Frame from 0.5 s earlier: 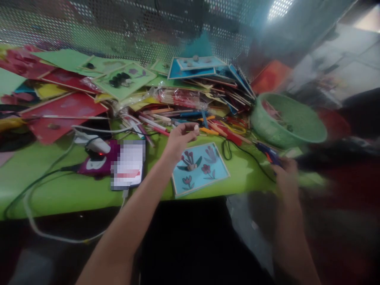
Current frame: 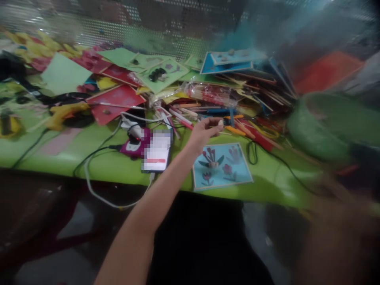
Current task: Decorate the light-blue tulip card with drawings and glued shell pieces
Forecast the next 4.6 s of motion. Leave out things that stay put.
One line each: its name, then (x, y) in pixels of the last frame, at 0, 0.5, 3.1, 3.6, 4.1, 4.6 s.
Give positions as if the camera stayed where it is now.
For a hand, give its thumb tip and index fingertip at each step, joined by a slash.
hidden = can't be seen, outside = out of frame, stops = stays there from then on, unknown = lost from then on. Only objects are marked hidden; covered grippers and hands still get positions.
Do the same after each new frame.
small pale shell piece: (221, 124) (224, 126) (233, 133) stops
dark blue hot glue gun: (312, 157) (317, 144) (267, 144) (267, 144) (267, 143) (288, 139)
left hand: (225, 126)/(221, 122) (228, 126)/(224, 123) (237, 133)/(232, 133) (236, 132)/(231, 132) (235, 132)/(229, 131) (239, 132)/(230, 131)

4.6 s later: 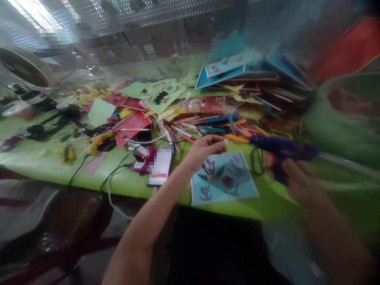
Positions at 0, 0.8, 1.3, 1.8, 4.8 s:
small pale shell piece: (225, 143) hidden hidden (228, 180) (228, 180)
dark blue hot glue gun: (284, 149) (298, 148) (301, 149) (304, 149) (353, 167)
small dark shell piece: hidden (220, 145) (220, 145) (220, 145) (203, 135)
left hand: (229, 144)/(225, 142) (231, 182)/(229, 183) (227, 179)/(223, 180) (227, 183)/(226, 176) (203, 139)/(205, 139)
right hand: (282, 160)/(270, 166) (306, 163)/(278, 168) (309, 165)/(284, 170) (309, 164)/(287, 168) (346, 170)/(340, 184)

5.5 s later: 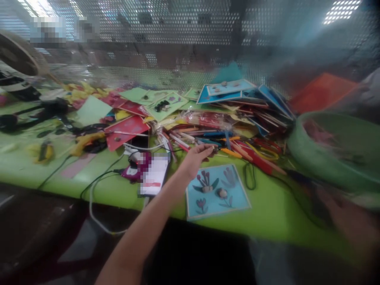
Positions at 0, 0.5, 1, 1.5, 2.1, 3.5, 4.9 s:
dark blue hot glue gun: (314, 186) (303, 185) stops

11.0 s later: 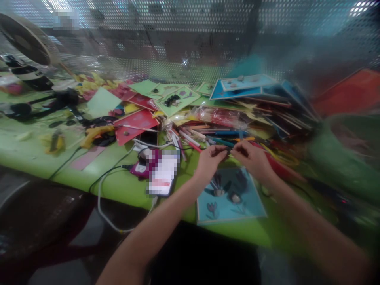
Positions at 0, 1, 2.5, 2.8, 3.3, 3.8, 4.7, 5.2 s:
right hand: (231, 151)/(233, 153) (228, 152)/(231, 159) (226, 156)/(226, 154) (226, 154)/(224, 154) (227, 153)/(228, 157) (232, 156)/(237, 162) stops

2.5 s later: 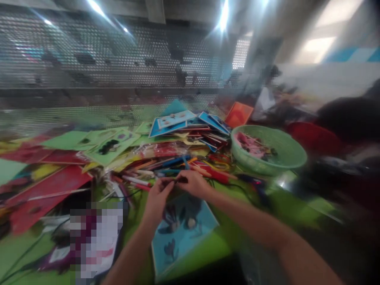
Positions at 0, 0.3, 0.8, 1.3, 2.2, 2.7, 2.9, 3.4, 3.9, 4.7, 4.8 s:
right hand: (175, 185)/(175, 183) (175, 184)/(173, 184) (175, 183)/(177, 185) (180, 183)/(185, 188) (179, 181)/(184, 187) (179, 181)/(184, 186) (177, 183)/(183, 187) (181, 177)/(182, 180) (180, 172)/(182, 179) (178, 179)/(182, 183) (178, 181)/(184, 186)

